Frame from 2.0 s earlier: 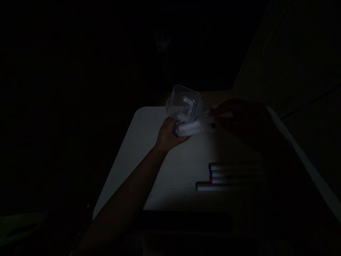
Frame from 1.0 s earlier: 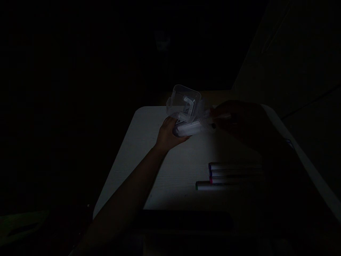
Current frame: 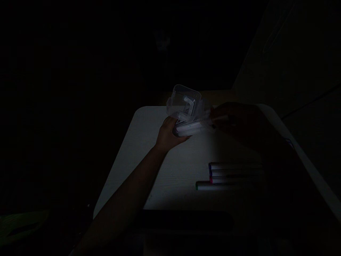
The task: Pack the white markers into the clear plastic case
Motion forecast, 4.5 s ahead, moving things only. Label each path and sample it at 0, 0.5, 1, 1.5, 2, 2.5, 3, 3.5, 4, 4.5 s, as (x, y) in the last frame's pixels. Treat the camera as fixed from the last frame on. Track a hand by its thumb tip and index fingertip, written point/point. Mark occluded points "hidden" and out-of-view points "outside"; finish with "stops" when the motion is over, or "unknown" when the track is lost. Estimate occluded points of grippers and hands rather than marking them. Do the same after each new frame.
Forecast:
white marker: (210, 120) (208, 121) (206, 122) (203, 122) (198, 122) (193, 122) (192, 122) stops
right hand: (217, 122)/(209, 118) (214, 123)/(207, 119) (214, 123)/(208, 120) (214, 121)/(208, 119) (212, 121)/(207, 119) (214, 119)/(209, 117) (211, 119)/(205, 121) (210, 121)/(201, 117) (212, 113)/(204, 112) (211, 115)/(203, 115)

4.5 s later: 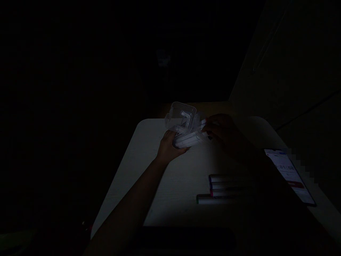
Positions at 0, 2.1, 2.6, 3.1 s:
right hand: (208, 132)/(201, 131) (215, 147)/(215, 140) (207, 166)/(209, 160) (203, 169)/(203, 152)

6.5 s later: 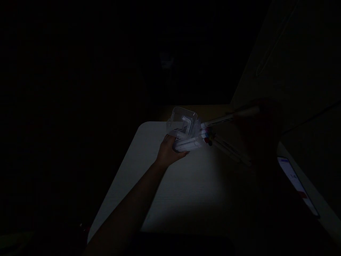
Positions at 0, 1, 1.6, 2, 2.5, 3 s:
white marker with purple cap: (234, 116) (219, 122) (215, 124) (214, 124) (207, 127) (198, 130)
right hand: (234, 117)/(247, 103) (220, 123)/(228, 116) (217, 125)/(224, 118) (216, 126)/(223, 118) (216, 123)/(213, 118) (216, 126)/(209, 118)

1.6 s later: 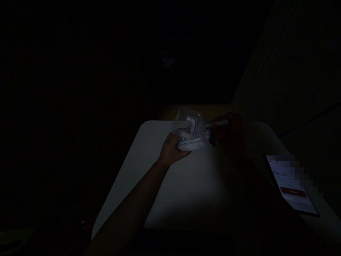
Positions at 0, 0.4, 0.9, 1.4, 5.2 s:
white marker with purple cap: (213, 125) (212, 125) (204, 128) (197, 131) hidden
right hand: (214, 126)/(221, 119) (213, 127)/(220, 120) (213, 125)/(211, 119) (213, 127)/(207, 119) (231, 118)/(231, 106)

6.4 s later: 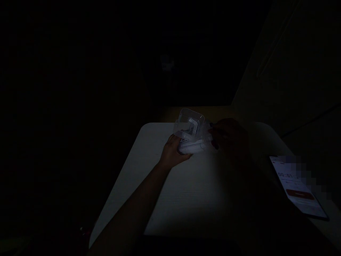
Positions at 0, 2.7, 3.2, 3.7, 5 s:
white marker with pink cap: hidden hidden hidden (213, 130) (197, 140)

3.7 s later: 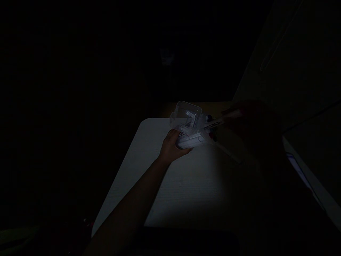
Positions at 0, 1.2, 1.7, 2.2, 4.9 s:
white marker with pink cap: (218, 122) (201, 132) hidden hidden hidden
white marker with green cap: (226, 151) (226, 151) (226, 151) (228, 149) (224, 122)
right hand: (222, 119)/(224, 111) (216, 127)/(208, 118) (221, 122)/(215, 121) (212, 138)/(216, 128) (235, 118)/(239, 103)

